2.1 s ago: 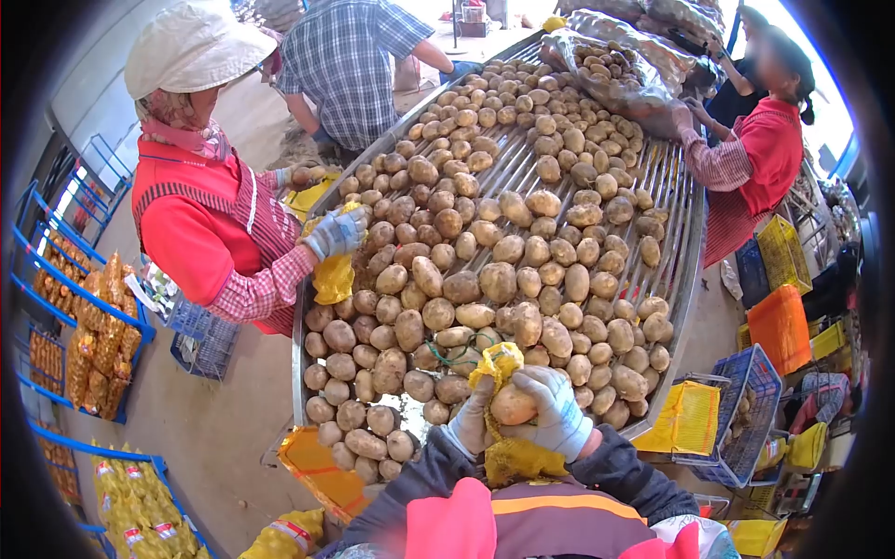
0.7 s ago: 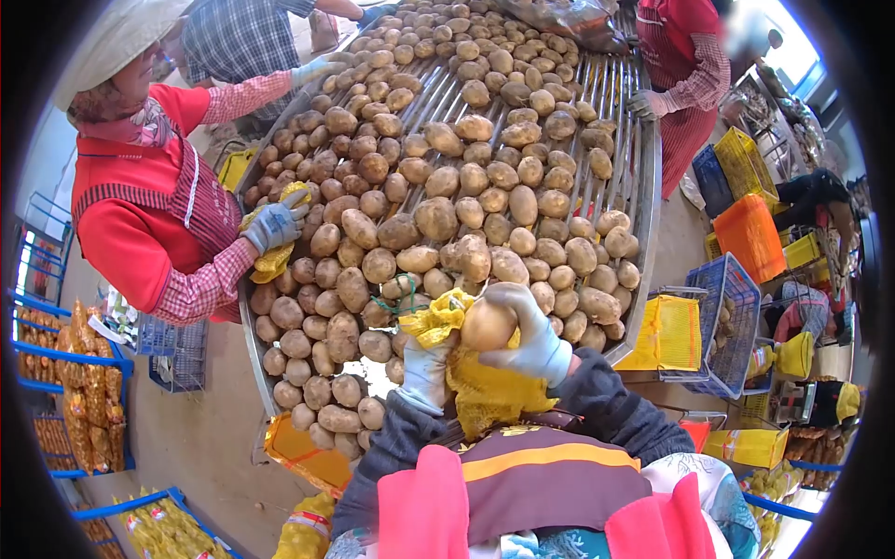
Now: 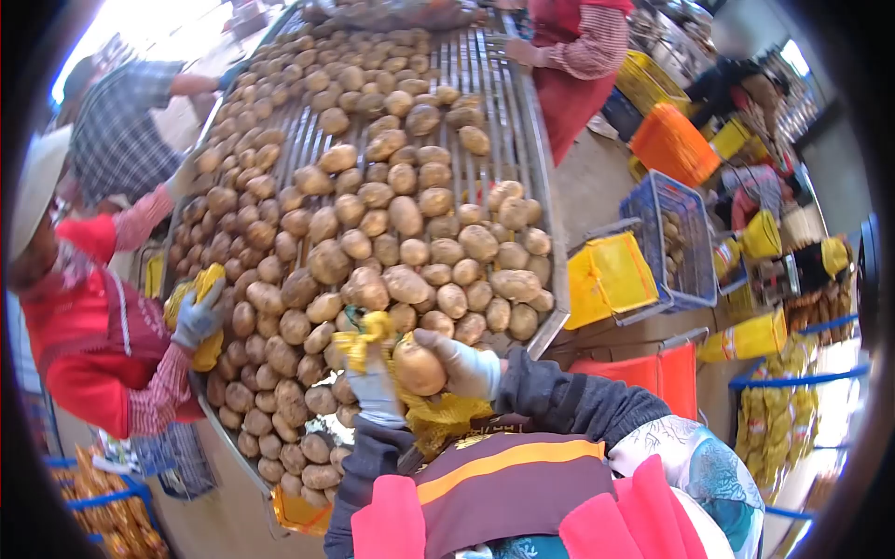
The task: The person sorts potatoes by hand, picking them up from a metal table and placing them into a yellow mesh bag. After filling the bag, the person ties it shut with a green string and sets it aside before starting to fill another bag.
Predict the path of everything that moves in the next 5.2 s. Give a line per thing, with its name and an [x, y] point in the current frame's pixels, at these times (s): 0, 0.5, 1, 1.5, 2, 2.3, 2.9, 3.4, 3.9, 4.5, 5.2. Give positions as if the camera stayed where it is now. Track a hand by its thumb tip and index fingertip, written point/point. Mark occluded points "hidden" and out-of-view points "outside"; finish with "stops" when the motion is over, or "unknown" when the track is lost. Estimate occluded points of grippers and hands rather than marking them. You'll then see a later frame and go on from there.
yellow mesh bag with green string: [417, 397] [448, 383] [378, 415] [399, 413] [437, 389] [431, 389] [426, 393] [421, 411] [340, 420] [342, 409] [374, 406]
round tan potato: [418, 366] [618, 270] hidden hidden hidden hidden hidden hidden hidden hidden hidden
oblong brown potato: hidden hidden [510, 216] [510, 216] [493, 185] [400, 210] [395, 212] [376, 233] [362, 332] [390, 356] [402, 364]
left hand: [373, 341]/[370, 331] [357, 353]/[369, 350] [371, 396]/[352, 374] [413, 411]/[406, 398] [428, 410]/[412, 397] [428, 406]/[418, 400] [427, 406]/[414, 393] [441, 409]/[420, 380] [358, 405]/[361, 381] [330, 369]/[342, 350] [355, 368]/[359, 352]
right hand: [425, 330]/[405, 350] [603, 272]/[591, 268] [434, 386]/[406, 364] [437, 419]/[398, 387] [478, 213]/[485, 183] [408, 224]/[398, 194] [405, 237]/[392, 204] [380, 229]/[375, 210] [375, 312]/[359, 298] [399, 324]/[376, 336] [410, 337]/[392, 348]

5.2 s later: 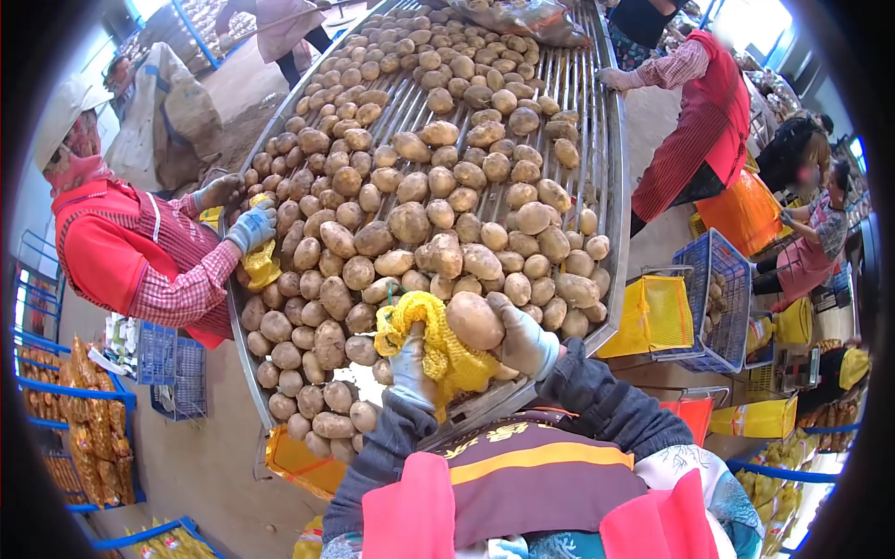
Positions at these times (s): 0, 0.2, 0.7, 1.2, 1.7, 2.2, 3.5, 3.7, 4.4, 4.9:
yellow mesh bag with green string: [442, 349] [452, 353] [455, 347] [503, 369] [517, 378] [495, 357] [352, 391] stops
oblong brown potato: [474, 321] [479, 337] [506, 331] [621, 343] hidden hidden hidden hidden hidden hidden
left hand: [417, 321]/[422, 309] [436, 322]/[437, 310] [446, 335]/[446, 322] [464, 356]/[456, 343] [514, 364]/[505, 343] [395, 450]/[372, 438] [317, 434]/[290, 423] [341, 430]/[321, 411] [322, 419]/[288, 399] [341, 433]/[316, 408]
right hand: [485, 301]/[462, 309] [476, 310]/[466, 310] [535, 298]/[485, 317] [646, 330]/[618, 325] [517, 419]/[516, 341] [531, 303]/[499, 287] [322, 423]/[301, 408] [308, 383]/[300, 372] [343, 424]/[315, 401] [355, 418]/[326, 398]

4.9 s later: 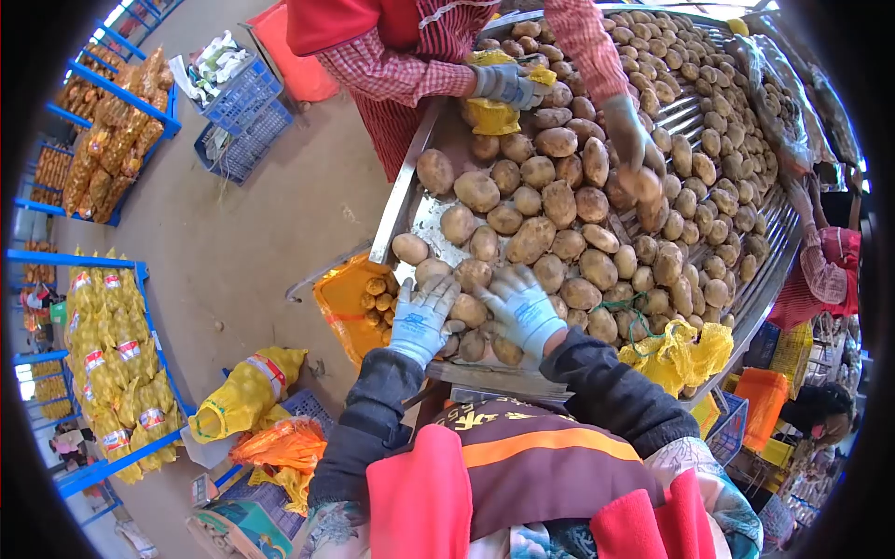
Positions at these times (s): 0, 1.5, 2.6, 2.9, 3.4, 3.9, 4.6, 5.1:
large oval potato: [558, 203] [558, 203] [558, 203] [559, 182] [560, 142] [566, 164] [545, 153] [571, 217]
pale scuffed potato: hidden hidden [435, 318] [444, 306] [486, 271] [486, 271] hidden hidden
left hand: [460, 327]/[456, 285] [432, 295]/[427, 276] [389, 303]/[424, 311] [402, 293]/[418, 300] [454, 253]/[437, 223] [479, 284]/[477, 243] [462, 321]/[456, 288] [508, 290]/[497, 256]
right hand: [493, 324]/[484, 285] [518, 315]/[514, 280] [472, 346]/[455, 321] [525, 229]/[531, 197] [546, 181]/[556, 148] [518, 267]/[517, 233] [551, 173]/[542, 141] [590, 197]/[559, 191]

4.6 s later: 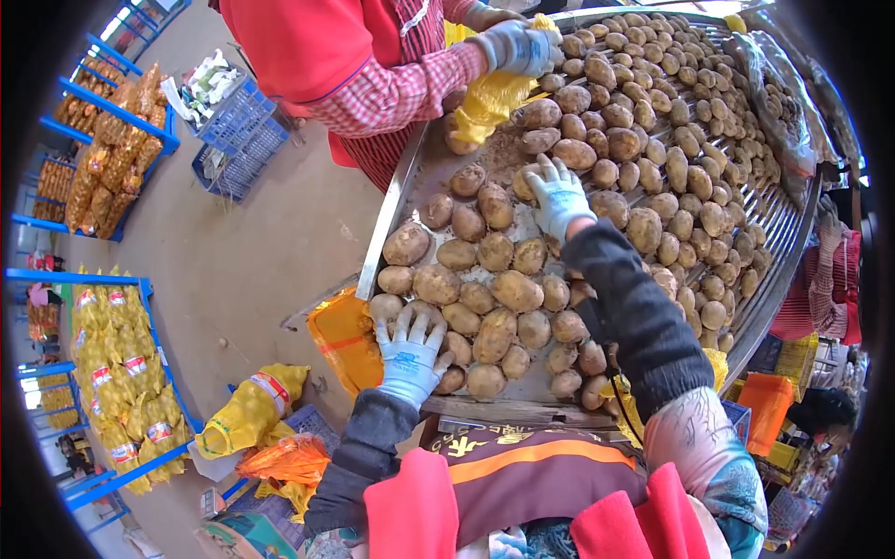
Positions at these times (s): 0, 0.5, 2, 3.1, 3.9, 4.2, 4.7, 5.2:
yellow mesh bag with green string: [713, 366] [713, 366] [607, 446] [593, 405] [657, 389] [665, 410] [666, 416] [677, 417]
large oval potato: [530, 182] [551, 258] hidden hidden hidden [619, 434] [640, 450] hidden
left hand: [448, 356]/[441, 325] [488, 333]/[477, 298] [607, 394]/[604, 381] [535, 329]/[566, 328] [568, 337]/[593, 339] [635, 386]/[636, 391] [660, 416]/[652, 408] [591, 324]/[610, 332]
right hand: [538, 201]/[528, 168] [574, 235]/[541, 228] [577, 446]/[584, 439] [583, 411]/[579, 395] [613, 409]/[625, 394] [651, 381]/[669, 360] [653, 390]/[666, 374] [644, 414]/[668, 388]

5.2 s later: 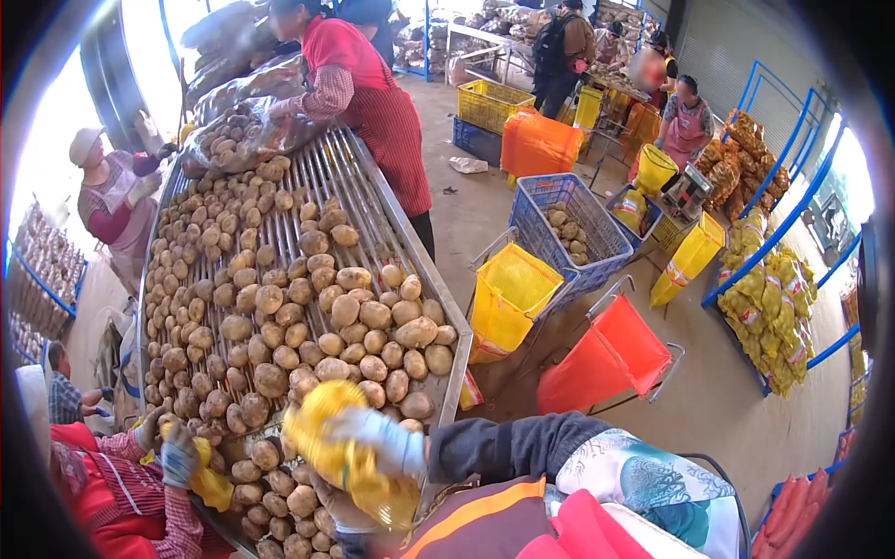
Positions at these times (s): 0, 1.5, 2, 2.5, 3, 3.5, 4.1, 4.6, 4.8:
yellow mesh bag with green string: [343, 444] [324, 478] [331, 424] [335, 455] [351, 435] [379, 423] [379, 423] [379, 423] [367, 425]
large oval potato: hidden hidden [331, 494] [316, 508] [319, 494] [339, 457] [492, 324] hidden hidden
left hand: [297, 479]/[311, 459] [315, 494]/[328, 474] [289, 503]/[307, 473] [283, 515]/[294, 488] [284, 522]/[292, 480] [295, 486]/[307, 439] [357, 476]/[328, 448] [364, 465]/[345, 450] [387, 469]/[352, 460]
right hand: [362, 456]/[327, 443] [323, 462]/[306, 457] [332, 404]/[319, 408] [355, 449]/[327, 449] [376, 433]/[331, 419] [384, 378]/[372, 359] [512, 294]/[483, 305] [409, 421]/[379, 378] [399, 462]/[354, 447]

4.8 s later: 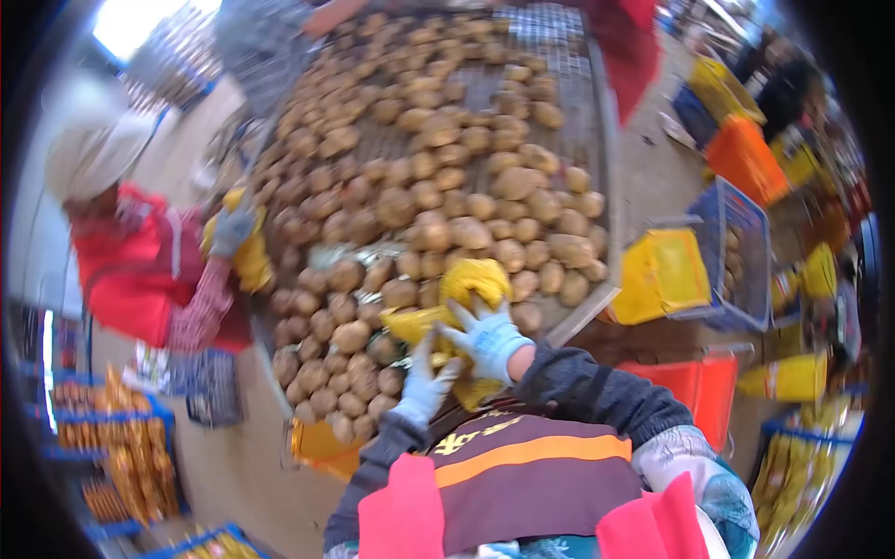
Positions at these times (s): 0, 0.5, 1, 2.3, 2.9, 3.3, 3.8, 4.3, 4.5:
yellow mesh bag with green string: [468, 307] [377, 339] [356, 425] [394, 328] [399, 322] [403, 320] [409, 316] [396, 324] [384, 332]
left hand: [457, 362]/[430, 330] [410, 382]/[346, 349] [378, 435]/[329, 395] [397, 434]/[368, 416] [405, 423]/[385, 411] stops
right hand: [472, 361]/[442, 321] [413, 344]/[370, 338] [351, 439]/[306, 413] [403, 330]/[370, 317] [394, 333]/[374, 303] [400, 327]/[378, 299] [411, 321]/[387, 298] [397, 331]/[371, 308] [388, 344]/[361, 318]

